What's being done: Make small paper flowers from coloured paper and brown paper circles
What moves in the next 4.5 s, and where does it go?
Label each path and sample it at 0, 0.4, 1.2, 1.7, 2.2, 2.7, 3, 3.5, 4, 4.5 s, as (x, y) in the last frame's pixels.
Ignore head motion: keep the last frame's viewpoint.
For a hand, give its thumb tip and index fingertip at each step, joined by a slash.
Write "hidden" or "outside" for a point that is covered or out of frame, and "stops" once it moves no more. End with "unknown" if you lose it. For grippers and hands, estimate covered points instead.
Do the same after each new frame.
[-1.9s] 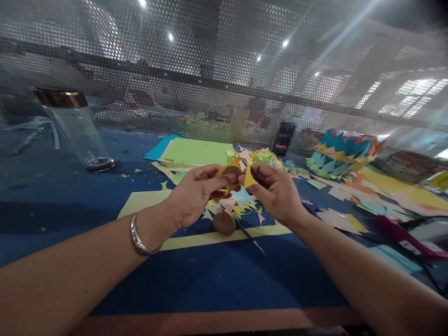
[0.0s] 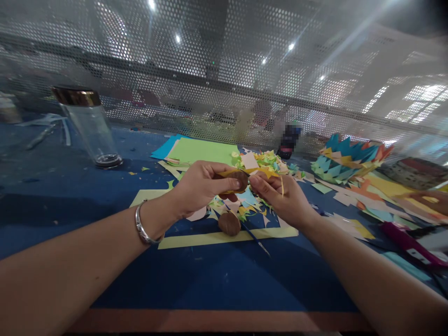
small brown cardboard circle: (238, 181) (236, 180) (236, 177) (237, 180) (238, 181) (234, 183) (230, 178) (243, 175) (228, 170) (230, 168)
yellow paper piece: (234, 172) (232, 172) (231, 168) (234, 170) (234, 171) (234, 172) (230, 170) (241, 167) (224, 162) (230, 158)
small dark thread snips: hidden hidden (249, 174) hidden hidden hidden hidden (263, 172) (256, 166) (249, 170)
left hand: (246, 184)/(248, 183) (242, 185)/(246, 186) (240, 181)/(240, 185) (241, 184)/(242, 187) (241, 186)/(241, 190) (237, 188)/(236, 192) (238, 182)/(237, 187) (248, 181)/(243, 178) (236, 168)/(234, 168) (238, 167)/(235, 166)
right hand: (250, 179)/(254, 192) (250, 182)/(249, 190) (251, 178)/(258, 192) (249, 180)/(257, 192) (249, 179)/(260, 193) (245, 184)/(258, 196) (246, 181)/(252, 192) (245, 179)/(248, 184) (264, 164)/(256, 185) (256, 169)/(255, 191)

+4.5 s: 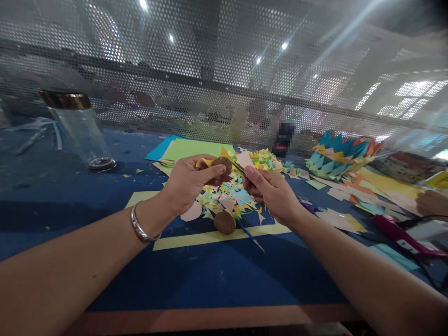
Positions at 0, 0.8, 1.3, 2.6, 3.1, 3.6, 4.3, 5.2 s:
small brown cardboard circle: (222, 168) (231, 175) (231, 176) (228, 179) (228, 179) (227, 184) (229, 175) (231, 178)
yellow paper piece: (221, 158) (222, 171) (223, 172) (221, 170) (222, 171) (223, 174) (229, 164) (230, 170)
small dark thread snips: (241, 169) (243, 173) hidden hidden hidden (249, 175) (246, 165) hidden
left hand: (229, 167)/(227, 166) (239, 178)/(236, 178) (239, 181)/(238, 178) (231, 182)/(232, 181) (232, 184)/(236, 180) (236, 191)/(233, 185) (238, 173)/(235, 178) (239, 177)/(237, 184)
right hand: (247, 168)/(247, 189) (245, 169)/(248, 192) (244, 171)/(249, 192) (242, 175)/(253, 196) (242, 175)/(254, 196) (236, 181)/(244, 189) (251, 167)/(247, 185) (243, 174)/(250, 195)

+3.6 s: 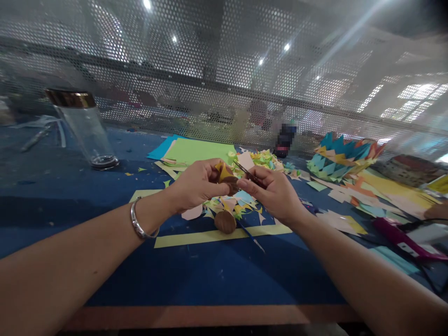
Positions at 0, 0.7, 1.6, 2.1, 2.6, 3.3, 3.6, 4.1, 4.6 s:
small brown cardboard circle: (229, 184) (230, 175) (233, 178) (232, 179) (231, 181) (229, 179) (233, 175) (226, 171) (227, 171)
yellow paper piece: (225, 174) (231, 164) (232, 170) (234, 168) (233, 172) (233, 173) (232, 168) (231, 164) (233, 163)
small dark thread snips: (251, 175) (248, 165) hidden hidden hidden (251, 177) (254, 173) (241, 172) (242, 171)
left hand: (238, 191)/(235, 184) (239, 173)/(237, 177) (241, 177)/(238, 184) (240, 178)/(236, 186) (239, 182)/(232, 190) (240, 182)/(239, 184) (241, 176)/(240, 182) (233, 169)/(230, 178) (236, 169)/(233, 177)
right hand: (237, 180)/(245, 189) (252, 167)/(248, 185) (244, 174)/(251, 195) (244, 174)/(255, 195) (241, 177)/(254, 197) (236, 185)/(243, 190) (239, 180)/(245, 184) (247, 172)/(248, 192) (248, 171)/(251, 193)

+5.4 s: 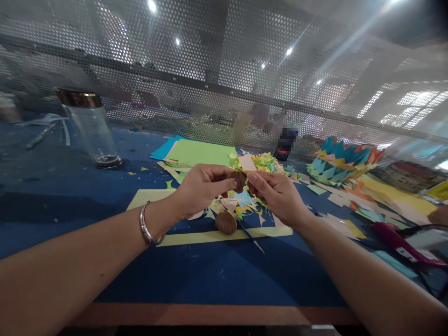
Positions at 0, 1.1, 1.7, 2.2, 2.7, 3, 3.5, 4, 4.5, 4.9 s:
small brown cardboard circle: (237, 179) (234, 183) (231, 189) (228, 199) (213, 241) stops
yellow paper piece: (239, 172) hidden hidden hidden (196, 235) stops
small dark thread snips: hidden (245, 183) (241, 183) (242, 189) (251, 200) (251, 200) (254, 203) hidden hidden hidden
pink paper circle: (195, 215) (195, 215) (195, 215) (195, 215) (194, 214) (194, 213) (194, 212) (209, 181) (220, 180) (235, 189)
left hand: (244, 183)/(244, 186) (238, 190)/(240, 194) (235, 193)/(239, 197) (235, 201)/(226, 205) (222, 226)/(198, 226) (237, 230)/(229, 216) (203, 210)/(197, 205) (217, 177)/(213, 178) (231, 179)/(224, 176) (244, 188)/(240, 194)
right hand: (249, 175)/(255, 195) (245, 181)/(254, 198) (243, 183)/(261, 199) (240, 190)/(258, 200) (241, 201)/(257, 204) (242, 202)/(257, 204) (246, 206)/(257, 204) (231, 235)/(228, 213) (236, 205)/(234, 190) (243, 195)/(240, 195)

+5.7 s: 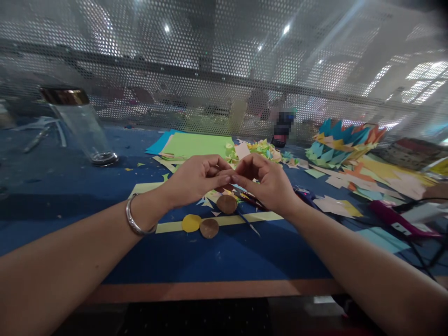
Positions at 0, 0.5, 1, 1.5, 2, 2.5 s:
pink paper circle: (230, 175) (230, 175) (228, 178) (227, 185) (227, 181) (228, 186)
left hand: (239, 179)/(233, 177) (233, 178)/(232, 172) (223, 185)/(214, 186) (221, 192)/(210, 190) (221, 189)/(224, 178) (225, 191)/(232, 181)
right hand: (232, 178)/(238, 175) (234, 177)/(237, 179) (232, 185)/(234, 187) (233, 191)/(237, 192) (236, 189)/(241, 189) (237, 194)/(246, 194)

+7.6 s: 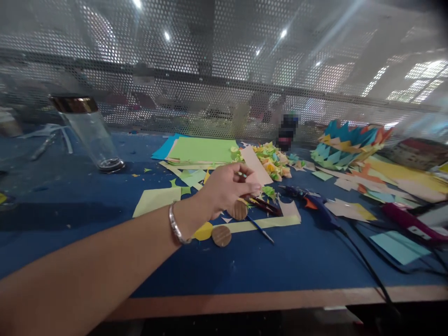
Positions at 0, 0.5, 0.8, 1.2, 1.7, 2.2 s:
pink paper circle: (253, 184) (241, 194) (241, 194) (243, 193) (246, 198) (246, 197)
left hand: (264, 188)/(255, 180) (251, 195)/(248, 191) (250, 195)/(247, 190) (257, 189)/(248, 192) (257, 190)/(247, 193) (253, 193)/(249, 194)

